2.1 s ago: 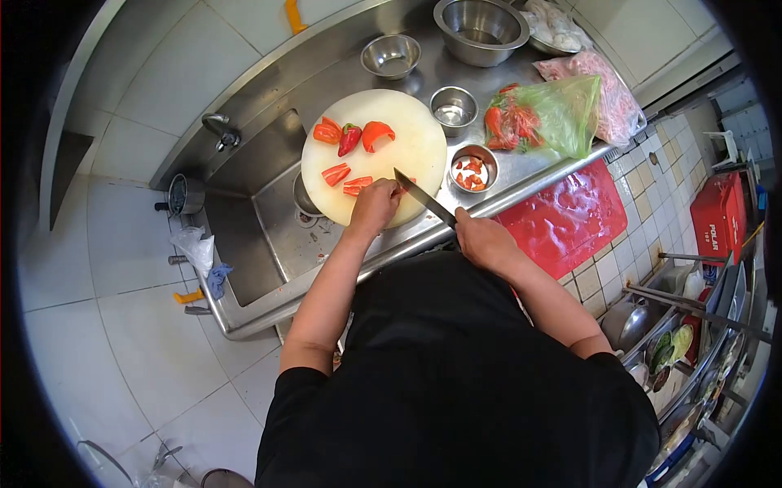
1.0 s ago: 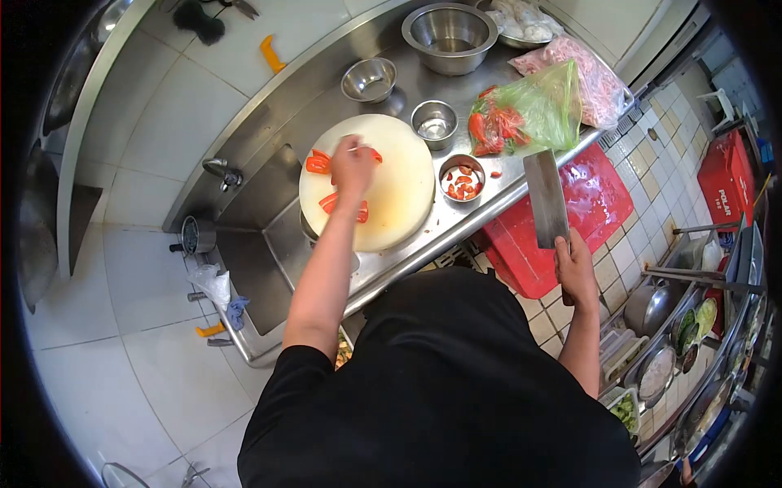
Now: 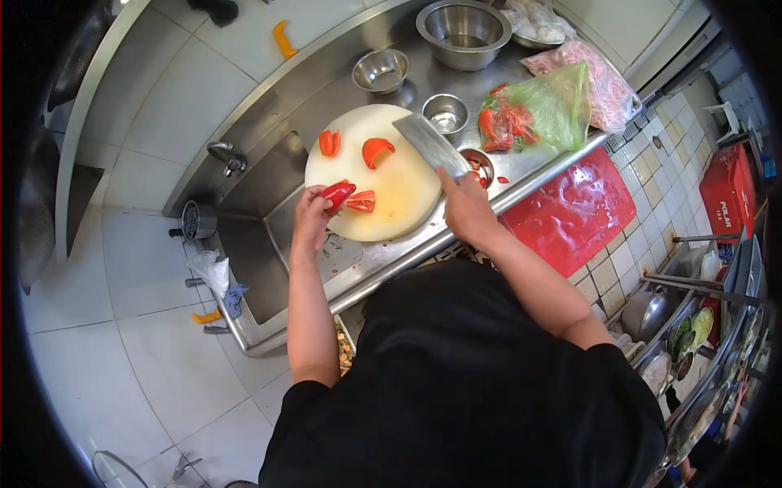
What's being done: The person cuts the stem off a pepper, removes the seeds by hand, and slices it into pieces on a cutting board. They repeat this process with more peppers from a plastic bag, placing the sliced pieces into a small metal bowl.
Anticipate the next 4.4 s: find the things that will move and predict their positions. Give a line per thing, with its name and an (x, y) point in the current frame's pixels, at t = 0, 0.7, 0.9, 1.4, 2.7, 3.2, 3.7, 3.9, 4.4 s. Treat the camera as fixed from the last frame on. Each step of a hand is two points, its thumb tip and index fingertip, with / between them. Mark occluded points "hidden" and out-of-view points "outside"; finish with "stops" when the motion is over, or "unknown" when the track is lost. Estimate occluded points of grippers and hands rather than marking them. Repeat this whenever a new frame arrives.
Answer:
steel cleaver with wooden handle: (433, 146) (411, 136) (411, 136) (411, 136) (427, 218) stops
dark red pepper with stem: (337, 195) (343, 156) (349, 160) stops
wide red pepper slice: (359, 201) (359, 201) (359, 201) (369, 203) (388, 216) stops
left hand: (327, 199)/(329, 188) (347, 163)/(333, 157) (348, 173)/(336, 163) (361, 207)/(360, 195) (378, 214)/(374, 213) stops
right hand: (454, 199)/(442, 171) (501, 179)/(507, 175) (508, 169)/(513, 170) (432, 193)/(436, 182) (449, 238)/(450, 234) stops

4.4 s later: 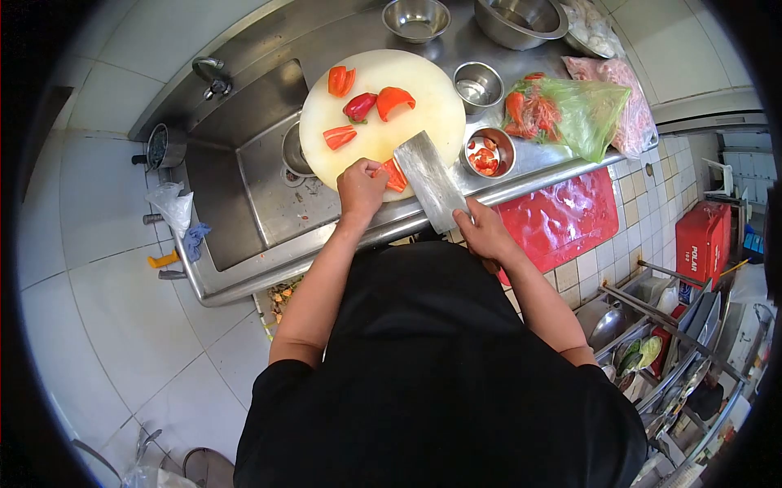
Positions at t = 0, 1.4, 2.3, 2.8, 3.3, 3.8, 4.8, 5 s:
steel cleaver with wooden handle: (431, 183) (430, 190) (425, 191) (419, 192) (415, 186) (407, 180) (409, 170) (412, 166)
wide red pepper slice: (393, 176) (391, 177) (385, 180) (382, 183) (381, 185) (380, 184) (385, 182) (385, 177)
left hand: (379, 171)/(377, 169) (380, 169)/(379, 167) (379, 184)/(373, 176) (377, 190)/(367, 183) (376, 191)/(369, 184) (372, 189)/(369, 183) (378, 180)/(377, 172) (379, 186)/(377, 176)
right hand: (457, 211)/(458, 209) (458, 216)/(460, 213) (448, 219)/(445, 219) (445, 218)/(445, 216) (436, 212)/(435, 216) (426, 205)/(431, 213) (432, 199)/(435, 197) (436, 195)/(440, 192)

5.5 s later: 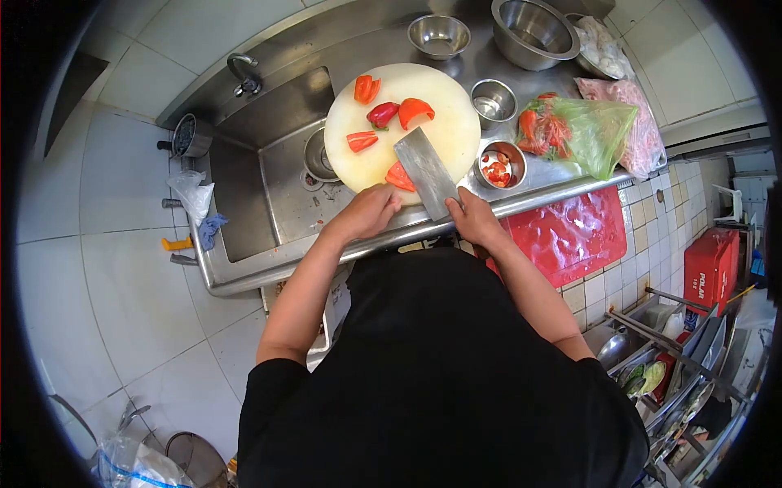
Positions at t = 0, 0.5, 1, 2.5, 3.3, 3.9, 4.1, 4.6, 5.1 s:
steel cleaver with wooden handle: (428, 174) (461, 164) (444, 176) (431, 183) (427, 188) (419, 187) (420, 191) (424, 190) (426, 186)
wide red pepper slice: (400, 177) (400, 177) (414, 141) (424, 132) stops
narrow red pepper slice: (362, 142) (362, 142) (370, 144) (398, 178) stops
left hand: (396, 206)/(388, 205) (282, 298)/(270, 285) (361, 146)/(359, 136) (392, 181)/(388, 178) (382, 181)/(380, 181) (389, 190)/(384, 177) (388, 190)/(383, 178) (389, 186)/(386, 169) (391, 187)/(388, 170)
right hand: (448, 200)/(454, 200) (480, 196)/(478, 192) (471, 208)/(476, 206) (452, 208)/(454, 207) (444, 214)/(446, 222) (440, 211)/(440, 216) (441, 215)/(441, 220) (441, 213)/(448, 217) (443, 210)/(450, 213)

